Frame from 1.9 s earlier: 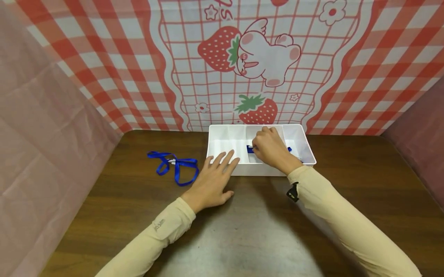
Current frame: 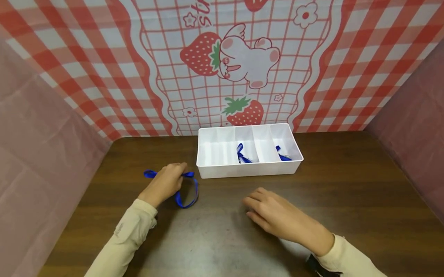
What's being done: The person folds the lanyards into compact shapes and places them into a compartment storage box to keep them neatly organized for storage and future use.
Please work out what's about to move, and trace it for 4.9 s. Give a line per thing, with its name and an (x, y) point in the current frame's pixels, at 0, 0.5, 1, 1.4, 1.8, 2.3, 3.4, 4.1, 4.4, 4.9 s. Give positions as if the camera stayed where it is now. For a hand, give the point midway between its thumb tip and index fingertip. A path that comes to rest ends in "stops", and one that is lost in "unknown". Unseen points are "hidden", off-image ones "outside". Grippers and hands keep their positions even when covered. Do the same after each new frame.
blue lanyard with white clip: (180, 184) (199, 192) (209, 207) (223, 209) (236, 211) (239, 205) (245, 202) (249, 196) (246, 189) (248, 183)
left hand: (188, 174) (210, 188) (216, 190) (240, 184) (253, 178) (237, 175) (227, 174) (223, 173) (215, 169) (208, 162)
right hand: (249, 206) (226, 186) (229, 192) (241, 188) (246, 178) (244, 187) (250, 190) (254, 191) (257, 189) (261, 190)

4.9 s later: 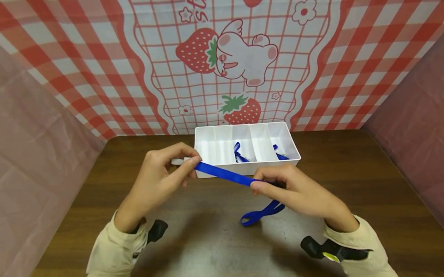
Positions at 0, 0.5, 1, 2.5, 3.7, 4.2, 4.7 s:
blue lanyard with white clip: (246, 183) (249, 180) (248, 188) (236, 204) (233, 222) (236, 223) (238, 212)
left hand: (204, 162) (205, 174) (192, 186) (157, 202) (145, 240) (150, 239) (168, 207)
right hand: (259, 190) (270, 187) (278, 192) (326, 205) (330, 200) (324, 190) (326, 192)

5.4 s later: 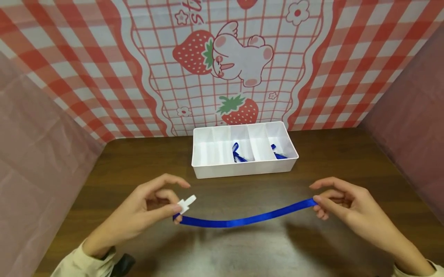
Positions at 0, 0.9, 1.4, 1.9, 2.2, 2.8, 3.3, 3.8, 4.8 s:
blue lanyard with white clip: (237, 222) (240, 226) (240, 222) (240, 217) (242, 218) (241, 205) (241, 203) (243, 198) (255, 193)
left hand: (189, 199) (228, 209) (249, 208) (248, 199) (254, 199) (258, 203) (254, 200) (250, 196) (247, 193)
right hand: (317, 194) (277, 197) (261, 199) (258, 194) (257, 198) (260, 195) (260, 195) (266, 190) (289, 181)

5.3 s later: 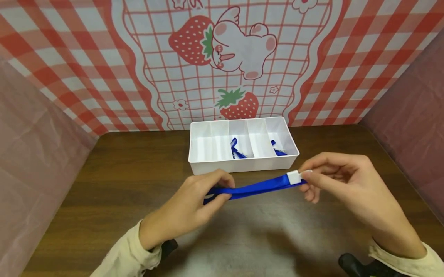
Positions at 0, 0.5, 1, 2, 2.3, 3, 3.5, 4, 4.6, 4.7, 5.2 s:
blue lanyard with white clip: (254, 189) (250, 187) (252, 194) (245, 204) (246, 209) (246, 209) (248, 213) (249, 225) (258, 232) (256, 232) (250, 215)
left hand: (237, 190) (225, 196) (211, 198) (198, 203) (198, 210) (199, 212) (203, 212) (201, 245) (223, 267) (226, 265) (232, 230)
right hand: (305, 173) (310, 170) (317, 184) (304, 199) (304, 202) (305, 204) (306, 207) (304, 199) (296, 190) (294, 189) (282, 189)

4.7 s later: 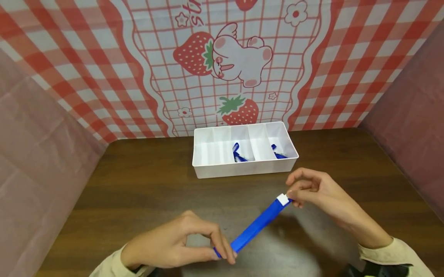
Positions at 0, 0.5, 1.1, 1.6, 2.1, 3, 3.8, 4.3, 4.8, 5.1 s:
blue lanyard with white clip: (255, 228) (249, 212) (247, 208) (243, 201) (240, 198) (247, 198) (250, 196) (256, 194) (259, 198) (261, 199)
left hand: (226, 256) (231, 226) (246, 208) (255, 196) (254, 190) (259, 195) (261, 196) (258, 198) (258, 205) (259, 203)
right hand: (291, 188) (279, 189) (271, 195) (260, 196) (254, 195) (262, 189) (270, 186) (277, 183) (281, 185) (284, 185)

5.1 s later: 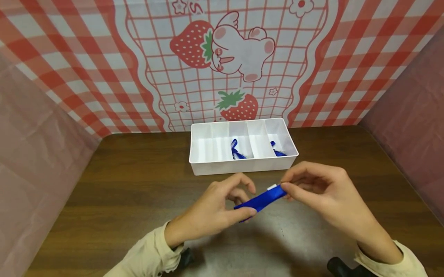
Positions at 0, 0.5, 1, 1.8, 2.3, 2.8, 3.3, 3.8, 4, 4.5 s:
blue lanyard with white clip: (262, 200) (269, 200) (272, 197) (274, 194) (276, 204) (272, 202) (254, 191) (250, 194) (244, 196) (243, 196)
left hand: (260, 204) (263, 209) (268, 207) (270, 208) (272, 227) (263, 220) (239, 192) (254, 195) (256, 191) (252, 192)
right hand: (287, 186) (294, 178) (293, 176) (297, 172) (295, 176) (289, 178) (274, 179) (261, 187) (259, 189) (255, 194)

